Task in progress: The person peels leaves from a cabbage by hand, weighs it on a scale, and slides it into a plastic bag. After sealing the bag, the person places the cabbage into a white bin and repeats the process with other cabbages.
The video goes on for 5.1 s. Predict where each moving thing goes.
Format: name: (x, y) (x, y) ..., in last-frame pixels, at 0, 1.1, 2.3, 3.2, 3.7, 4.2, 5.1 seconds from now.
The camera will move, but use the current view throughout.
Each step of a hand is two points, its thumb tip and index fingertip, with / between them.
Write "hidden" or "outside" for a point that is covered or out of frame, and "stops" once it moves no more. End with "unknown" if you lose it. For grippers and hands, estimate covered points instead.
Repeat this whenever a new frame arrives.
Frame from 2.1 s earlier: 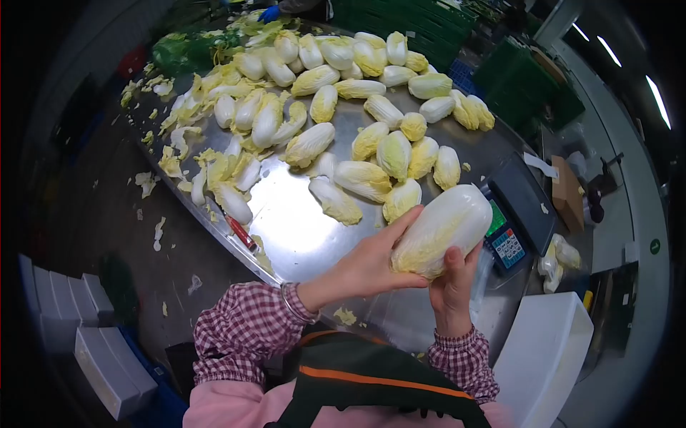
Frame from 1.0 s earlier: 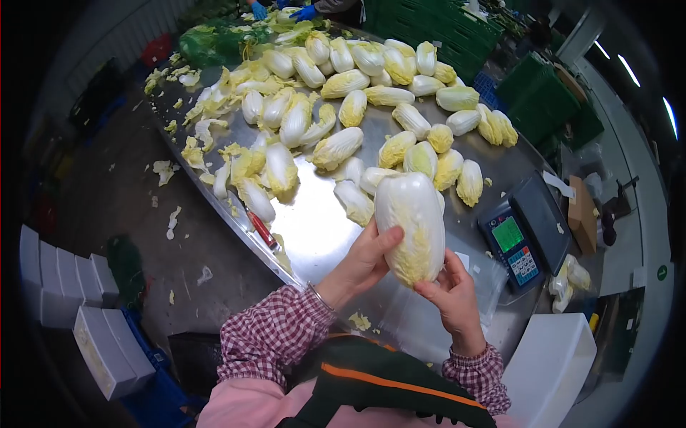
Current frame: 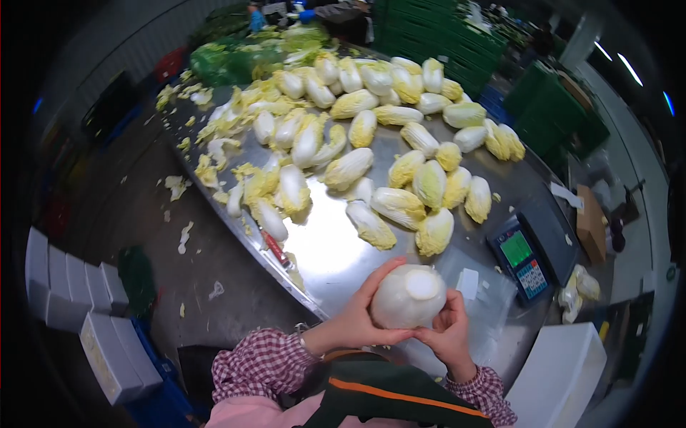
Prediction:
pale yellow napa cabbage: (408, 297) (272, 202) (497, 224) (479, 158) stops
pale yellow napa cabbage: (308, 139) (308, 139) (310, 131) (436, 204) (560, 233) (562, 243) (565, 246)
pale yellow napa cabbage: (287, 128) (287, 128) (287, 128) (287, 128) (296, 121) (349, 119) (483, 172)
left hand: (410, 335)/(402, 260) (225, 204)/(260, 175) (321, 147)/(297, 146) (391, 174)/(411, 130) (294, 140)/(284, 115) (327, 124)/(365, 120) (486, 179)/(475, 171)
right hand: (408, 330)/(434, 293) (378, 265)/(382, 239) (487, 223)/(501, 222) (482, 192)/(460, 190) (569, 230)/(571, 238) (541, 337)/(537, 335) (575, 248)/(585, 256)

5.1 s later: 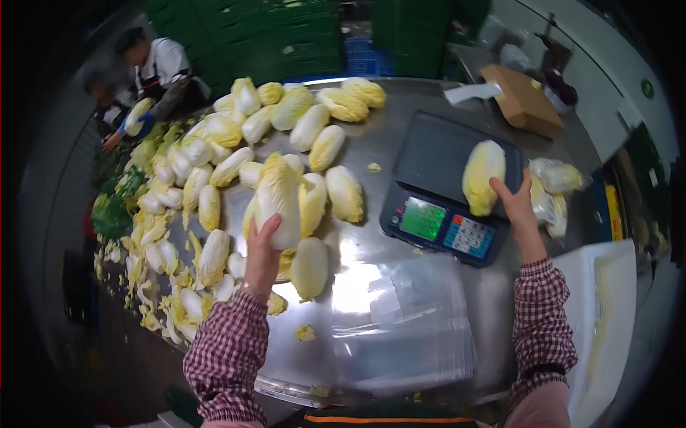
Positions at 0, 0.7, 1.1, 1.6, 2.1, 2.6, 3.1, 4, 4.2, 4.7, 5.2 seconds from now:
pale yellow napa cabbage: (483, 177) (308, 181) (315, 161) stops
pale yellow napa cabbage: (278, 201) (237, 274) (215, 235) (467, 158) stops
mostly white napa cabbage: (155, 257) (155, 257) (155, 257) (158, 256) (202, 206) (232, 195) stops
pale yellow napa cabbage: (213, 257) (213, 257) (213, 257) (213, 257) (213, 257) (213, 257) (196, 252) (245, 178) (239, 194) stops
red-handled knife: hidden (212, 354) (212, 354) (212, 354) (212, 354) (212, 354) (212, 354) (212, 354) (212, 354) (212, 354) (194, 346)
broad yellow-edged cabbage leaf: (256, 297) (256, 297) (256, 297) (256, 297) (256, 297) (242, 296) (222, 352) (222, 352) (222, 352) (222, 352) (257, 351)
left hand: (274, 216)/(273, 204) (220, 294)/(240, 280) (208, 268)/(206, 246) (167, 256)/(154, 264) (186, 215)/(191, 214) (168, 265)/(153, 252) (176, 252)/(188, 251) (139, 279)/(138, 274) (127, 324)/(132, 322) (176, 383)/(173, 377) (269, 387)/(263, 377)
right hand: (494, 180)/(525, 168) (297, 188)/(316, 161) (220, 245)/(233, 226) (459, 158)/(475, 151) (405, 218)/(414, 210) (241, 308)/(236, 283) (227, 272)/(234, 258) (241, 200)/(247, 164) (203, 292)/(201, 284) (186, 320)/(188, 319) (191, 355)/(200, 350)

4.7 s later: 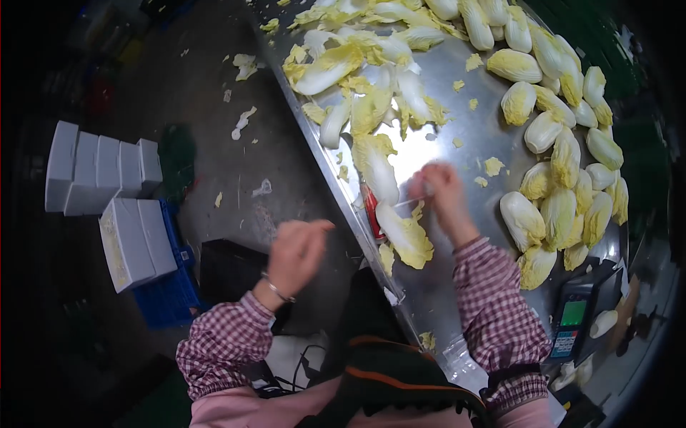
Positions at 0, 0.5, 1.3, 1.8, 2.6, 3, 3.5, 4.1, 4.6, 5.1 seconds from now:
pale yellow napa cabbage: (603, 323) (603, 323) (603, 323) (603, 323) (603, 323) (603, 323) (606, 324) (551, 391) (557, 328) (554, 152)
plump yellow napa cabbage: (514, 65) (514, 65) (514, 65) (514, 65) (524, 68) (516, 74) (591, 224) (623, 335) (618, 354) (609, 319)
red-handled knife: (371, 209) (372, 188) (500, 289) (500, 218) (459, 213) stops
broad yellow-edged cabbage leaf: (405, 235) (410, 251) hidden hidden hidden hidden hidden hidden hidden hidden
left hand: (321, 236)/(326, 222) (404, 309)/(407, 294) (343, 20)/(351, 8) (371, 26)/(376, 15) (501, 74)/(523, 54) (513, 75)/(506, 74) (588, 205)/(576, 214) (606, 339)/(625, 322) (559, 352)/(554, 335) (573, 168)/(555, 137)
right hand: (430, 172)/(424, 168) (371, 205)/(380, 204) (483, 316)/(491, 298) (487, 237)/(496, 223) (476, 250)/(485, 235) (509, 276)/(512, 263) (602, 326)/(610, 343) (549, 417)/(556, 394) (541, 393)/(570, 385) (612, 320)/(610, 339)

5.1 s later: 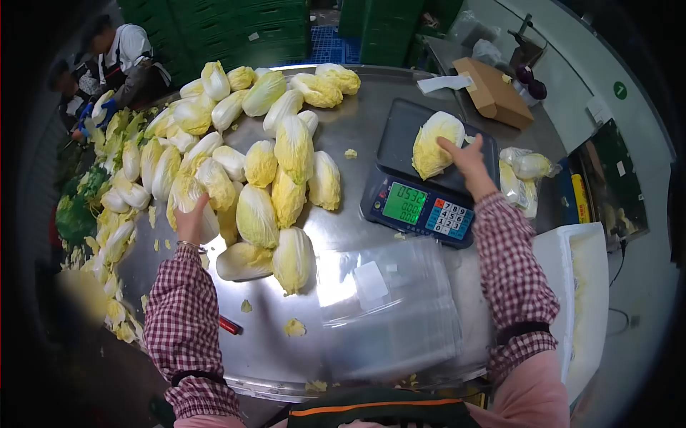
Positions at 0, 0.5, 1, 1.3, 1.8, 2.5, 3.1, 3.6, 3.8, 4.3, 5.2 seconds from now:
pale yellow napa cabbage: (193, 209) (196, 224) stops
plump yellow napa cabbage: (437, 144) (469, 181) (442, 354) (387, 389) (320, 415) outside (152, 393) (389, 395) (444, 409) (424, 407) (437, 379)
clear plastic bag: hidden hidden hidden hidden hidden hidden hidden (369, 357) (394, 348) (398, 343) (436, 346)
white cabbage leaf: hidden hidden hidden hidden hidden outside (112, 325) hidden hidden hidden hidden
left hand: (203, 196)/(187, 198) (324, 270)/(315, 240) (388, 383)/(388, 368) (332, 422)/(318, 389) outside/(267, 353) outside/(220, 376) (144, 416)/(139, 383) (356, 377)/(361, 356) (379, 357)/(386, 347) (371, 354)/(377, 346) (410, 384)/(414, 373)
right hand: (438, 140)/(481, 136) (498, 191)/(461, 174) (477, 361)/(440, 291) (432, 402)/(393, 315) outside/(376, 352) outside/(247, 397) (115, 358)/(104, 284) (422, 397)/(414, 371) (466, 412)/(456, 395) (435, 416)/(423, 405) (451, 380)/(426, 367)

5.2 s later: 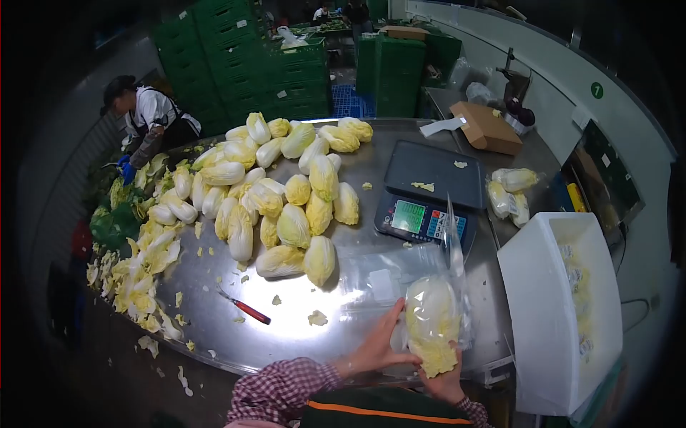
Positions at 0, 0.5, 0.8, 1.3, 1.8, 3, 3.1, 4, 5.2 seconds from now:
plump yellow napa cabbage: (432, 322) (429, 309) (419, 305) (403, 288) (363, 294) (334, 300) (334, 300) (332, 291) (372, 328)
clear plastic bag: (431, 300) (429, 300) (418, 300) (393, 314) (357, 316) (334, 313) (336, 313) (332, 291) (387, 331)
left hand: (410, 329)/(410, 310) (425, 363)/(419, 322) (444, 364)/(462, 352) (369, 376)/(373, 358) (326, 360)/(321, 350) (318, 365)/(326, 369) (318, 363)/(326, 368) (275, 296)/(283, 291) (355, 317)/(358, 307)
right hand: (451, 342)/(428, 333) (444, 321)/(427, 310) (428, 329)/(423, 318) (410, 299)/(397, 291) (365, 323)/(356, 319) (319, 372)/(317, 366) (320, 372)/(319, 368) (396, 292)/(396, 285) (389, 350)/(388, 330)

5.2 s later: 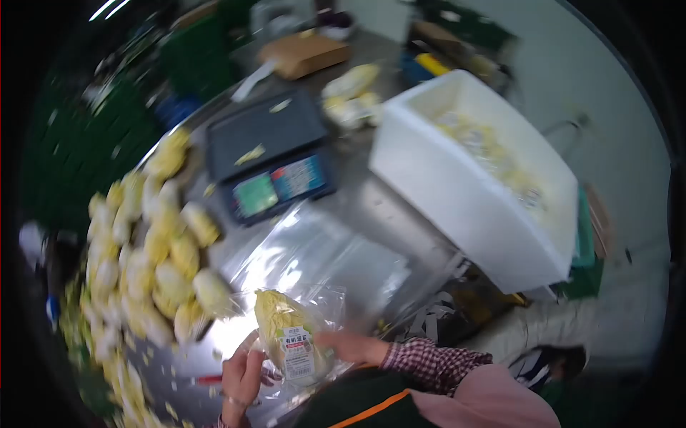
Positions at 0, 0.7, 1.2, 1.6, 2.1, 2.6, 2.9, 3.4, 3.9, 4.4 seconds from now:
pale yellow napa cabbage: (168, 219) (168, 219) (168, 219) (168, 219) (165, 212) (267, 118) (257, 131) (257, 131) (170, 201) (119, 220)
plump yellow napa cabbage: (290, 336) (522, 208) hidden hidden hidden hidden hidden hidden hidden hidden
large pale napa cabbage: (104, 279) (104, 279) (104, 279) (104, 279) (104, 279) (104, 279) (98, 259) (95, 294) (139, 342) (167, 225)
clear plastic bag: (297, 340) (521, 208) hidden hidden hidden hidden hidden hidden hidden hidden
left hand: (255, 351)/(256, 334) (320, 320)/(323, 314) (323, 320)/(320, 315) (310, 331)/(309, 320) (209, 358)/(197, 347) (112, 306)/(100, 290) (116, 281)/(103, 256) (85, 301)/(80, 303) (103, 351)/(114, 329) (146, 244)/(149, 224)
right hand: (316, 355)/(303, 331) (535, 194)/(522, 200) (535, 220)/(533, 216) (236, 241)/(221, 222) (159, 223)/(167, 205) (263, 119)/(272, 101) (291, 144)/(303, 134) (249, 159)/(267, 129) (174, 209)/(185, 182) (198, 233)/(199, 204)

